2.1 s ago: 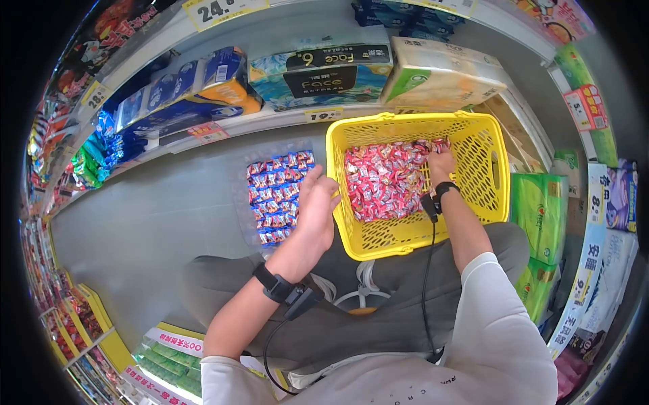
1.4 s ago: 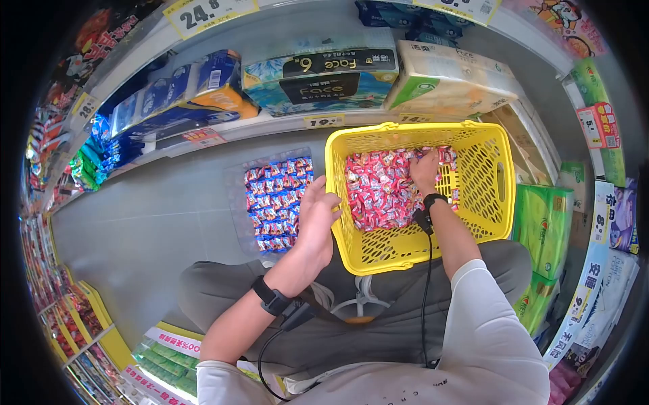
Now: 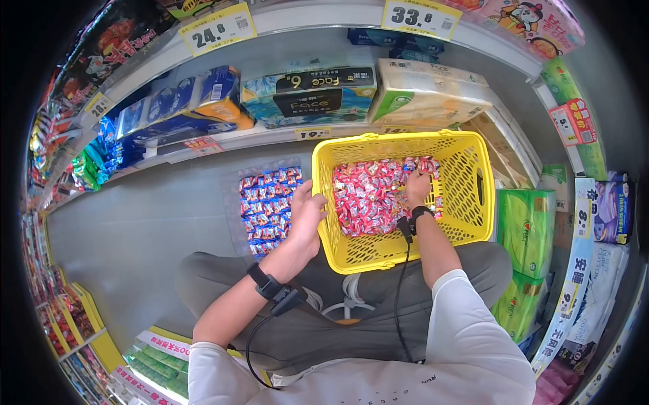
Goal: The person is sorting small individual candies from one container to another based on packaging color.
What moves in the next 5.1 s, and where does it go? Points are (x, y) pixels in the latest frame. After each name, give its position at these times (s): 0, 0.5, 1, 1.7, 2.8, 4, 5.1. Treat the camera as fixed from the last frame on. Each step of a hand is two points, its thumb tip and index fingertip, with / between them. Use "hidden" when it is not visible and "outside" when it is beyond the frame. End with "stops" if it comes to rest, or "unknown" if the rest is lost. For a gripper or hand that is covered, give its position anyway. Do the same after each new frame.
blue-wrapped candy: hidden hidden hidden (326, 192) (310, 208) hidden hidden
left hand: (325, 197)/(314, 180) (324, 196)/(313, 180) (323, 196)/(312, 179) (313, 184)/(316, 179) (301, 210)/(304, 209) (242, 203)/(244, 201) (266, 195)/(259, 193)
right hand: (415, 169)/(419, 170) (406, 173)/(415, 168) (409, 177)/(421, 173) (329, 190)/(332, 187) (318, 199)/(322, 201) (310, 229)/(311, 227) (306, 223)/(304, 219)

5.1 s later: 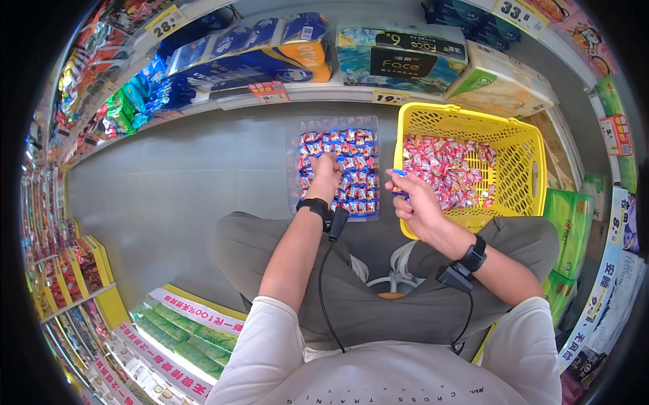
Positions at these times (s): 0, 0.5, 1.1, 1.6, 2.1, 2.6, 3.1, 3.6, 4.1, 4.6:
blue-wrapped candy: (402, 194) (399, 189) (409, 163) (407, 172) (405, 180) (391, 186) (397, 172) (366, 160) hidden hidden
left hand: (331, 152)/(322, 149) (345, 147)/(346, 147) (393, 171)/(394, 170) (323, 165)/(324, 163) (307, 166)/(309, 166) (335, 160)/(339, 162) (387, 174)/(390, 173) (352, 169)/(354, 167) (311, 179)/(313, 177) (308, 167)/(315, 169)
right hand: (396, 174)/(391, 172) (400, 170)/(393, 167) (406, 165)/(406, 166) (411, 172)/(408, 162) (407, 172)/(403, 164) (396, 175)/(395, 166) (409, 166)/(409, 161) (407, 169)/(406, 163) (406, 174)/(406, 170) (414, 171)/(407, 168)

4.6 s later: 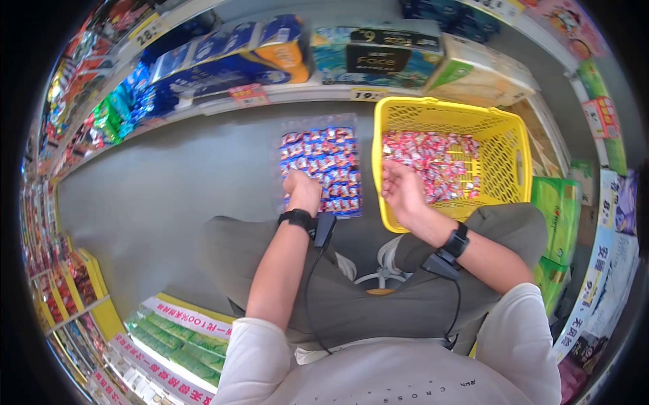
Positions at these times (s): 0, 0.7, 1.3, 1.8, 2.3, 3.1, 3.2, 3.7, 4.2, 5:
blue-wrapped candy: hidden hidden hidden hidden hidden hidden hidden (394, 153) (370, 154) (365, 158)
left hand: (289, 167)/(296, 169) (387, 153)/(382, 157) (385, 152)/(381, 156) (384, 153)/(379, 155) (383, 152)/(378, 156) (382, 153)/(377, 159) (382, 153)/(377, 158) (378, 152)/(374, 155) (358, 142)/(372, 140) (356, 153)/(360, 156)
right hand: (393, 165)/(386, 162) (446, 147)/(443, 148) (461, 141)/(469, 140) (446, 150)/(450, 151) (463, 166)/(457, 168) (438, 161)/(438, 166) (442, 159)/(438, 164) (400, 151)/(397, 155) (375, 162)/(377, 167) (371, 150)/(371, 155)

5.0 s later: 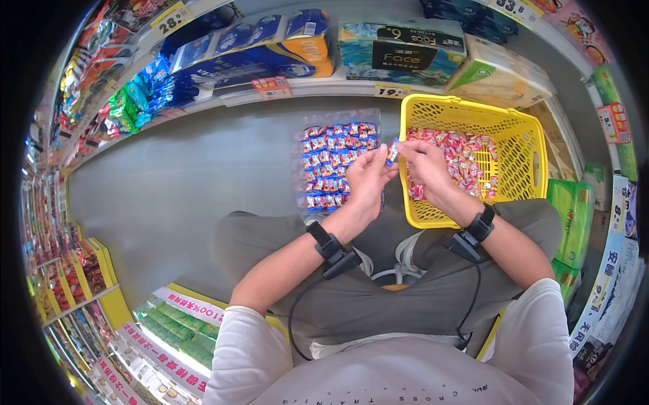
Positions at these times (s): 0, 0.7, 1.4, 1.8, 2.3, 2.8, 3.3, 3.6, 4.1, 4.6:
blue-wrapped candy: hidden hidden (406, 176) (385, 167) (386, 161) (386, 165) (395, 171) (399, 170) (350, 171) hidden
left hand: (383, 147)/(387, 151) (325, 179)/(329, 178) (322, 173)/(324, 181) (347, 161)/(348, 162) (381, 155)/(391, 163) (380, 157)/(385, 154) (387, 156)/(391, 150) (394, 163)/(395, 161) (344, 168)/(344, 167) (362, 191)/(362, 192)
right hand: (398, 145)/(398, 150) (398, 152)/(401, 155) (398, 156)/(394, 155) (393, 160)/(386, 150) (396, 158)/(393, 149) (393, 158)/(390, 155) (393, 151)/(392, 156) (400, 151)/(399, 152) (403, 161)/(401, 156) (403, 158)/(405, 161)

